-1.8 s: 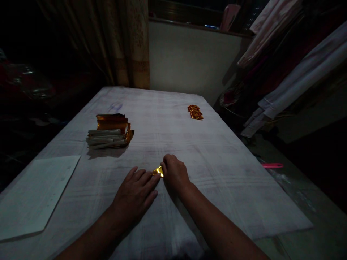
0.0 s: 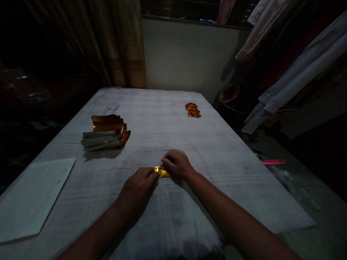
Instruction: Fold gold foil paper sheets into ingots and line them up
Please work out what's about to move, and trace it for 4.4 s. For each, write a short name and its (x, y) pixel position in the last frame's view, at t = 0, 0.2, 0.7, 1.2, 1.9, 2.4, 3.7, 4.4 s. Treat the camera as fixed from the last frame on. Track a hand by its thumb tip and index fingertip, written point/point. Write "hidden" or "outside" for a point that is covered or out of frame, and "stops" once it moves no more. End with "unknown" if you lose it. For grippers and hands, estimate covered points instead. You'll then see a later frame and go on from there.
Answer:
folded gold foil ingot: (162, 172) (158, 171) (161, 173) (159, 173) (163, 171) (161, 171) (160, 168) (164, 152)
left hand: (155, 180)/(159, 178) (152, 177)/(155, 176) (155, 172)/(154, 177) (153, 171)/(151, 173) (160, 176)/(165, 170) (149, 180)/(153, 169) (150, 169)/(150, 164) unknown
right hand: (162, 161)/(164, 163) (164, 176)/(161, 170) (169, 167)/(169, 172) (160, 164)/(165, 164) (171, 162)/(171, 163) (170, 163)/(170, 164) (172, 167)/(172, 168) (172, 152)/(169, 154)

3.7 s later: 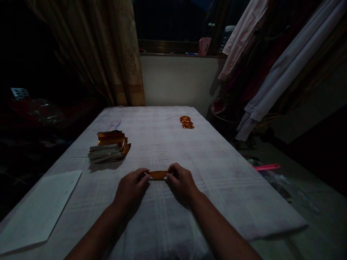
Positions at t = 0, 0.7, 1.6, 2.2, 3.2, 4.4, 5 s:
folded gold foil ingot: (158, 176) (161, 160) (155, 156) (155, 160) (156, 161) (157, 158) (191, 129)
right hand: (168, 174)/(168, 174) (168, 160)/(165, 162) (163, 158)/(157, 158) (162, 159)/(159, 159) (163, 159)/(159, 161) (167, 159)/(165, 162) (197, 132)/(197, 133)

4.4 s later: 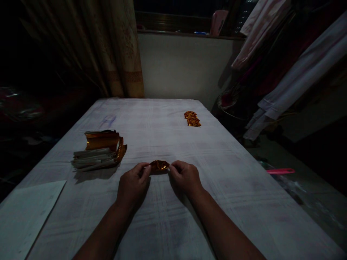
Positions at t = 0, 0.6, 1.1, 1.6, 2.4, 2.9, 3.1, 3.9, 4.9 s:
folded gold foil ingot: (159, 167) (198, 128) (195, 128) stops
left hand: (149, 167)/(150, 167) (145, 165)/(147, 169) (146, 166)/(147, 170) (145, 166)/(147, 170) (145, 166)/(147, 170) (140, 163)/(143, 167) (105, 161)/(114, 166) (67, 162)/(61, 152) (96, 158)/(94, 151)
right hand: (171, 166)/(169, 170) (206, 132)/(205, 133) (203, 130)/(203, 130) (202, 131)/(204, 130) (203, 131)/(203, 131) (200, 134)/(199, 131) (175, 137)/(173, 135) (113, 131)/(113, 131) unknown

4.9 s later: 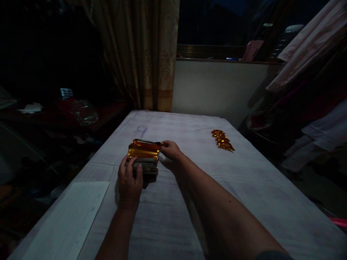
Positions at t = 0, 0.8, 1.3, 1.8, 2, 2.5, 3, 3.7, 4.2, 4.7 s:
gold foil paper sheet: hidden hidden (148, 151) (185, 168) (196, 174) (201, 182) (188, 177) (190, 190) (186, 186) (186, 194)
left hand: (139, 166)/(136, 158) (138, 165)/(136, 158) (138, 165)/(136, 158) (166, 175)/(165, 164) (177, 184)/(178, 171) (184, 194)/(189, 191) (172, 179)/(170, 175) (168, 179)/(169, 176) stops

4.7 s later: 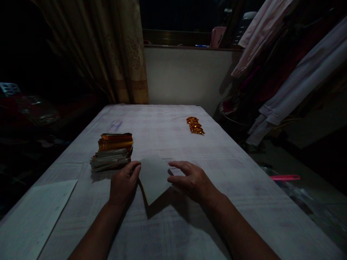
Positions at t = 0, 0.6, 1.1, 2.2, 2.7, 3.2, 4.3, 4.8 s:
gold foil paper sheet: (154, 178) (163, 181) (165, 182) (167, 181) (164, 181) (165, 185) stops
left hand: (138, 167)/(140, 165) (153, 176)/(154, 173) (159, 178)/(159, 177) (157, 176)/(151, 174) (155, 174)/(152, 175) (152, 177)/(153, 178) (152, 180)/(153, 182) (153, 180)/(153, 182)
right hand: (172, 181)/(169, 181) (174, 176)/(171, 178) (175, 175)/(171, 175) (174, 175)/(177, 177) (176, 175)/(174, 176) (176, 176)/(175, 178) (177, 176)/(176, 178) (179, 177)/(177, 180)

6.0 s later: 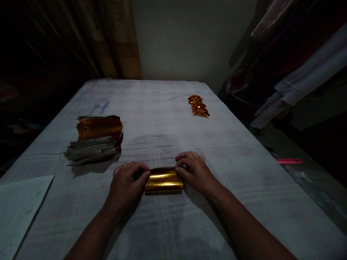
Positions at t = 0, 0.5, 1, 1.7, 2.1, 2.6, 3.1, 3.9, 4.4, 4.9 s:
gold foil paper sheet: (164, 180) (163, 180) (162, 177) (160, 177) (158, 178) (161, 177) (163, 176) (163, 180) (162, 178) (172, 170)
left hand: (147, 172)/(147, 174) (147, 171)/(147, 172) (147, 170)/(150, 167) (153, 176)/(152, 171) (156, 180)/(153, 173) (155, 186)/(152, 171) (153, 184)/(152, 172) (165, 211)/(170, 194) (141, 207)/(147, 194) (162, 194)/(161, 189)
right hand: (177, 168)/(175, 170) (177, 167)/(174, 170) (175, 165)/(176, 169) (168, 169)/(170, 169) (162, 177)/(170, 171) (164, 187)/(171, 170) (184, 185)/(181, 162) (167, 216)/(168, 178) (168, 213)/(168, 178) (183, 194)/(178, 168)

